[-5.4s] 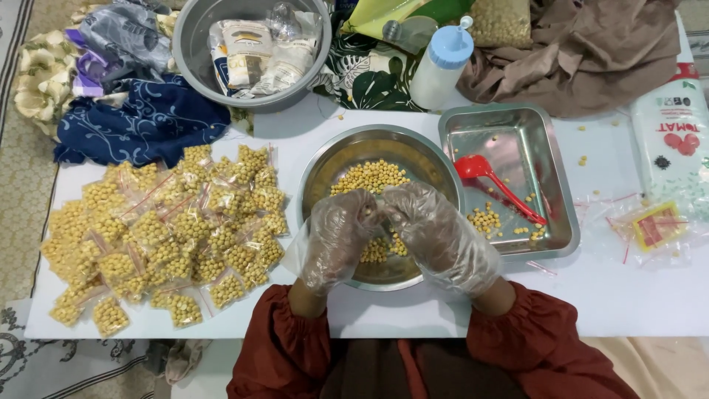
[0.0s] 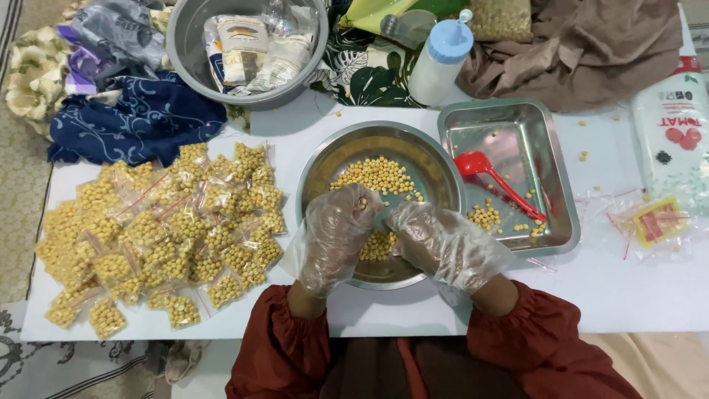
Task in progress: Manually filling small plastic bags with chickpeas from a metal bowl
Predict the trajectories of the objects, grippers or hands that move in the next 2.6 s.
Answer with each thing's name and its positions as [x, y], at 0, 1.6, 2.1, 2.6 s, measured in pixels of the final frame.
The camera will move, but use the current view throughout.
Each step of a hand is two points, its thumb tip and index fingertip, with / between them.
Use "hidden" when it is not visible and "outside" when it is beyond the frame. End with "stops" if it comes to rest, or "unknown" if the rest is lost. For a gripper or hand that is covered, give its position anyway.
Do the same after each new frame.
left hand: [381, 201]/[374, 209] [388, 207]/[380, 212] [353, 205]/[359, 233] [384, 204]/[376, 211]
right hand: [408, 235]/[401, 206] [404, 232]/[396, 216] [410, 224]/[396, 218] [421, 228]/[418, 223]

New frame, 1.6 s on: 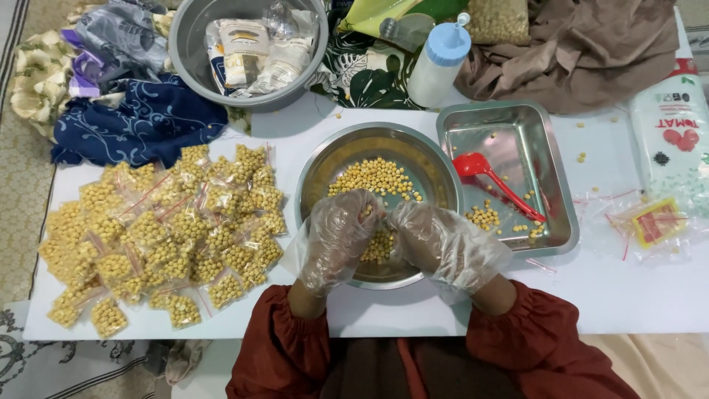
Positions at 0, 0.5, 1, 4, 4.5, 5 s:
left hand: [389, 207]/[381, 213] [355, 205]/[360, 232] [385, 204]/[377, 211] [350, 199]/[379, 210] [356, 193]/[383, 205] [385, 203]/[375, 211]
right hand: [405, 233]/[397, 216] [411, 224]/[397, 218] [422, 229]/[419, 224] [418, 218]/[390, 224] [421, 216]/[409, 215] [382, 223]/[375, 206]

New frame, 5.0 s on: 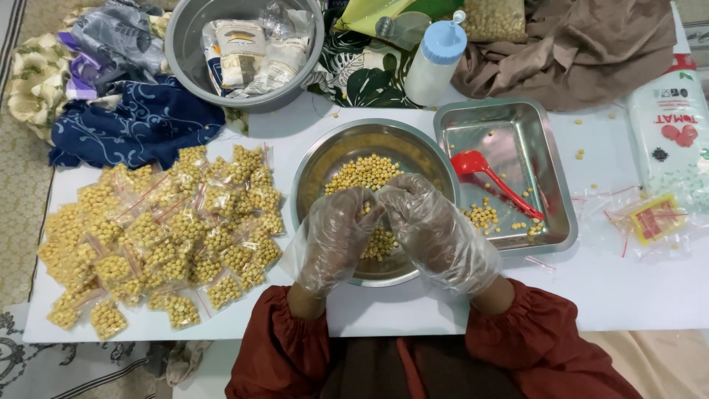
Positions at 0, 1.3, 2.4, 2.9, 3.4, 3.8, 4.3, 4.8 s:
small clear zip bag of chickpeas: [369, 207] [380, 208] [390, 206] [383, 208] [381, 206] [382, 209] [383, 208] [384, 215]
left hand: [379, 203]/[370, 211] [393, 213]/[393, 200] [401, 207]/[399, 203] [375, 197]/[382, 198] [379, 197]/[379, 199] [380, 198]/[381, 206] [390, 214]/[391, 203] [386, 223]/[377, 217]
right hand: [376, 223]/[369, 206] [404, 199]/[405, 183] [411, 200]/[418, 182] [419, 206]/[430, 190] [410, 214]/[424, 199] [417, 217]/[431, 207] [399, 199]/[402, 188] [414, 204]/[410, 192]

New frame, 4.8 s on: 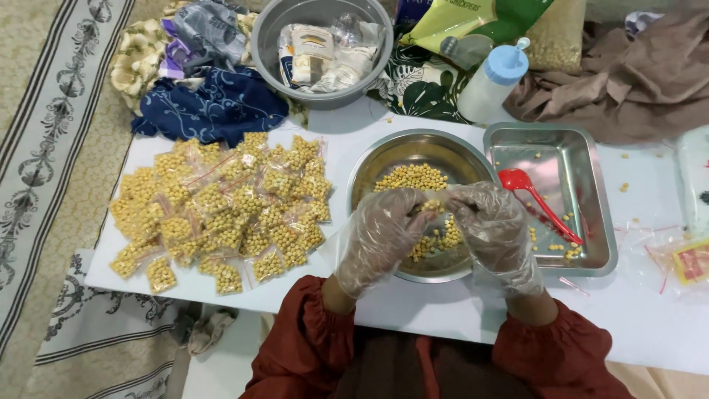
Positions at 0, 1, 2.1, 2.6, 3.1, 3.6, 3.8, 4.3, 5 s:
small clear zip bag of chickpeas: [433, 207] [277, 268] [241, 275] stops
left hand: [438, 213]/[428, 208] [263, 279]/[260, 277] [235, 285]/[226, 285] [359, 277]/[355, 274] [473, 293]/[498, 281] [626, 292]/[620, 283] [631, 272]/[627, 268] [625, 234]/[615, 236] [664, 230]/[646, 234]
right hand: [459, 205]/[456, 193] [313, 238]/[316, 254] [356, 248]/[347, 242] [466, 269]/[462, 256] [524, 297]/[526, 284] [622, 296]/[625, 293] [664, 289]/[665, 282] [632, 248]/[629, 239] [632, 230]/[633, 228]

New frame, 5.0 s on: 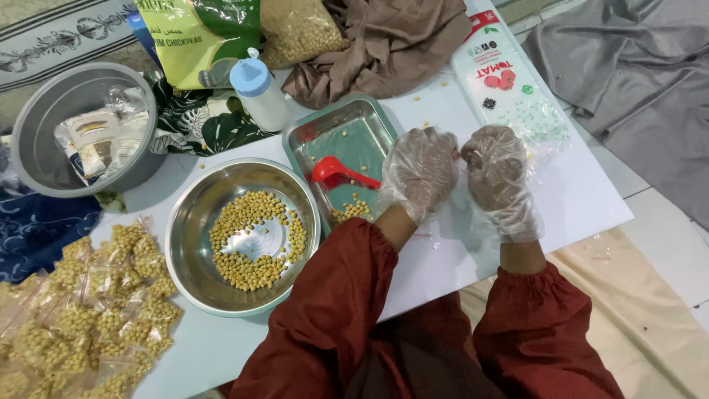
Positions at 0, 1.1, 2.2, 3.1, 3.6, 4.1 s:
small clear zip bag: [460, 155] [203, 186] [156, 182] [140, 196] [148, 197] [208, 179]
left hand: [452, 152]/[447, 161] [172, 200]/[163, 190] [49, 249]/[66, 189] [123, 248]/[114, 212] [84, 231]/[125, 224] [157, 222]/[171, 182]
right hand: [464, 154]/[463, 152] [231, 169]/[234, 168] [210, 176]/[205, 146] [175, 179]/[152, 144] [186, 194]/[193, 148] [248, 183]/[242, 163]

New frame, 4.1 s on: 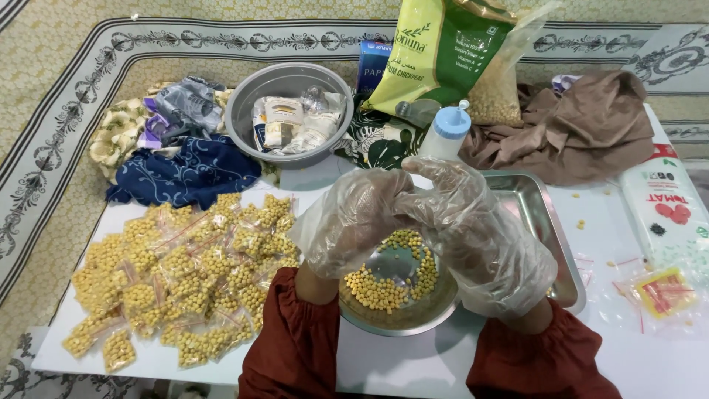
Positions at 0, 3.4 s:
small clear zip bag: [408, 199] [383, 264]
left hand: [364, 220]/[392, 191] [340, 254]/[375, 250]
right hand: [437, 217]/[420, 195] [425, 275]/[409, 276]

